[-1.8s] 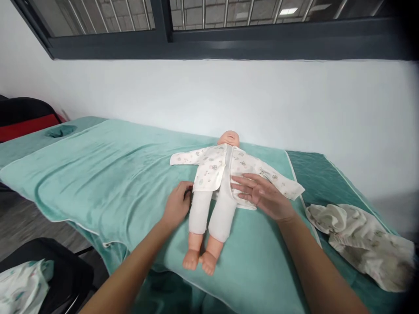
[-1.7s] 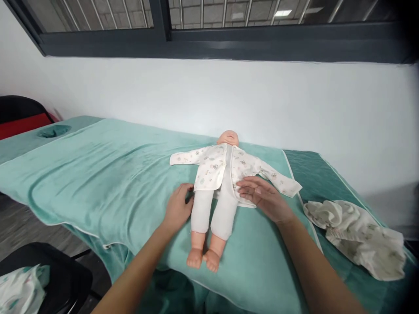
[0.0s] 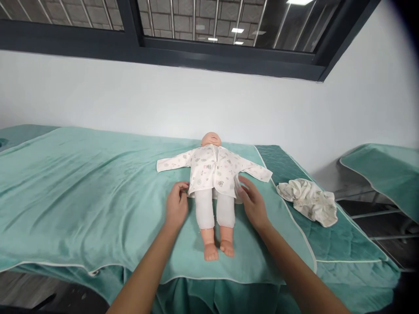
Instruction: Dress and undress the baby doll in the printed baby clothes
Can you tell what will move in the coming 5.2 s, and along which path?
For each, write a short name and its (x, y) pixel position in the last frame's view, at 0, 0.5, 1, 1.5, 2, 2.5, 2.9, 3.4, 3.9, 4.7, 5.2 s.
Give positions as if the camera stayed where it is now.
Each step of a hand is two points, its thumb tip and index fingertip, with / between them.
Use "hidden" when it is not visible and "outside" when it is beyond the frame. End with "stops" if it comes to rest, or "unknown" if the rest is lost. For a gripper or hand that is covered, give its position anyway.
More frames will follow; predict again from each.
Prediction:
printed baby jacket: (215, 169) (216, 170) (215, 163) (215, 162) (217, 161) (217, 161) (220, 160) (240, 166) (238, 167) (249, 177) (280, 226)
left hand: (184, 192)/(189, 188) (188, 163)/(196, 164) (192, 154)/(196, 152) (166, 154)/(171, 151) (183, 174)/(179, 168) (198, 181)/(202, 173) (204, 176)/(205, 167) (176, 169)/(178, 173) (187, 169)/(176, 166) (185, 179)/(189, 168) (189, 191)/(195, 188)
right hand: (240, 189)/(239, 179) (240, 162)/(232, 159) (241, 155)/(234, 151) (262, 159)/(260, 155) (257, 190)/(262, 179) (238, 181)/(234, 172) (233, 177)/(232, 173) (266, 169)/(255, 163) (272, 174)/(261, 170) (315, 208)/(309, 197) (310, 214)/(304, 212)

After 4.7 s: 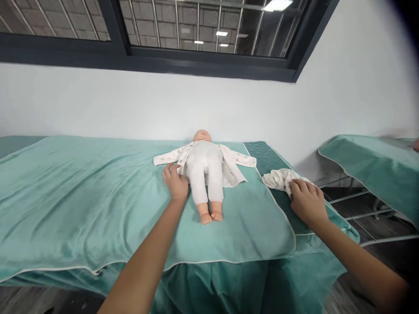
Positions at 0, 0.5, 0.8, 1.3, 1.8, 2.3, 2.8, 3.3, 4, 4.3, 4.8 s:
printed baby pants: (285, 181) (286, 189) (247, 196) (197, 176) (185, 179) (193, 194) (199, 208) (206, 202) (209, 194) (210, 190) (204, 222)
left hand: (179, 177)/(181, 166) (183, 187)/(189, 184) (213, 184)/(214, 173) (170, 135)/(176, 131) (162, 118)/(169, 112) (210, 168)/(194, 180) (198, 141)/(210, 156) (201, 167)/(208, 156) (204, 153)/(211, 144) (210, 154)/(219, 146) (216, 198)/(217, 195)
right hand: (292, 192)/(288, 184) (288, 197)/(284, 196) (244, 173)/(241, 168) (208, 134)/(195, 114) (202, 142)/(190, 146) (209, 123)/(227, 131) (206, 186)/(203, 175) (211, 180)/(201, 177) (219, 178)/(205, 175) (219, 155)/(211, 153) (220, 207)/(217, 205)

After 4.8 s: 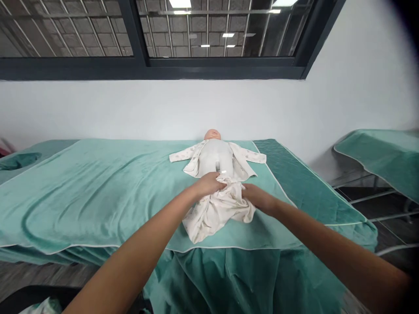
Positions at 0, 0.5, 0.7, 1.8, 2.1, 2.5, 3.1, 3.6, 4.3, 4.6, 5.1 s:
printed baby pants: (218, 208) (221, 217) (221, 215) (227, 193) (224, 185) (221, 184) (218, 180) (219, 182) (220, 184) (224, 183) (238, 194)
left hand: (228, 186)/(229, 184) (233, 198)/(234, 198) (234, 193)/(235, 193) (231, 182)/(236, 169) (222, 166)/(225, 161) (223, 168)/(222, 162) (216, 160)/(214, 157) (218, 173)/(218, 166) (213, 167)/(213, 164) (220, 164)/(218, 166) (230, 193)/(230, 198)
right hand: (232, 194)/(229, 194) (234, 200)/(233, 195) (235, 197)/(236, 191) (247, 175)/(237, 176) (243, 178)/(238, 173) (242, 174)/(241, 169) (219, 167)/(219, 168) (219, 161)/(222, 162) (222, 179)/(215, 177) (220, 167)/(215, 167) (224, 179)/(218, 181)

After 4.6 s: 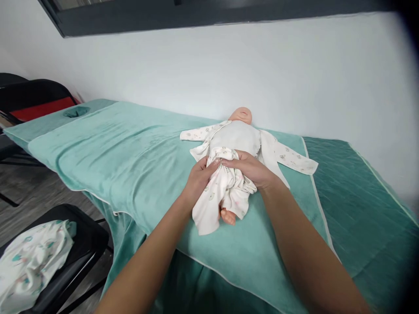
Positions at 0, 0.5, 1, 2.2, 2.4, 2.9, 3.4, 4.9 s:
printed baby pants: (221, 188) (235, 213) (229, 213) (220, 183) (219, 183) (221, 188) (221, 185) (223, 190)
left hand: (222, 160)/(223, 161) (215, 212)/(217, 217) (205, 206)/(203, 211) (205, 157)/(203, 157) (206, 158)/(204, 158) (204, 177)/(198, 173) (203, 163)/(201, 163) (209, 168)/(205, 167)
right hand: (222, 165)/(218, 162) (226, 182)/(217, 181) (226, 188)/(229, 186) (227, 166)/(223, 167) (227, 160)/(229, 163) (221, 183)/(215, 160) (222, 166)/(219, 159) (222, 172)/(223, 172)

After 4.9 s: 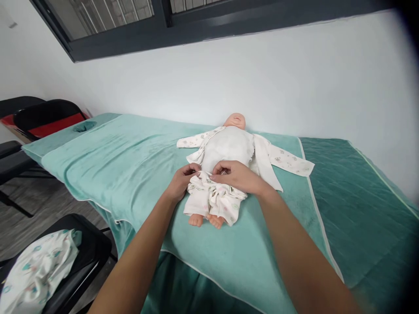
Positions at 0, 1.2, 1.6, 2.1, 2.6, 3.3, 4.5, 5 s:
printed baby pants: (215, 195) (215, 184) (215, 186) (214, 180) (215, 183) (217, 185) (220, 184) (222, 185)
left hand: (201, 175)/(198, 173) (204, 155)/(204, 152) (214, 155)/(212, 157) (209, 140)/(206, 143) (205, 145)/(204, 149) (203, 146)/(200, 149) (209, 152)/(212, 149) (209, 152)/(213, 153)
right hand: (212, 178)/(214, 178) (232, 154)/(234, 159) (227, 153)/(229, 159) (230, 152)/(235, 161) (241, 147)/(244, 157) (244, 165)/(244, 164) (242, 162)/(247, 155) (243, 158)/(247, 157)

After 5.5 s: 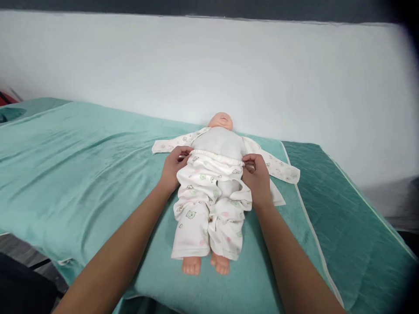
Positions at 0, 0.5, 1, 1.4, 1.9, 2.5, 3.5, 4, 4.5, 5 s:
left hand: (192, 155)/(193, 152) (202, 162)/(200, 159) (207, 144)/(204, 147) (204, 140)/(203, 144) (208, 142)/(201, 145) (207, 135)/(202, 136) (203, 137)/(200, 138) (194, 156)/(195, 153) (194, 152)/(195, 149) (197, 150)/(202, 146)
right hand: (243, 167)/(244, 159) (227, 172)/(234, 167) (231, 150)/(237, 154) (230, 146)/(234, 148) (229, 145)/(232, 150) (227, 135)/(233, 143) (230, 141)/(227, 147) (236, 158)/(238, 168) (232, 161)/(232, 163) (230, 163)/(230, 162)

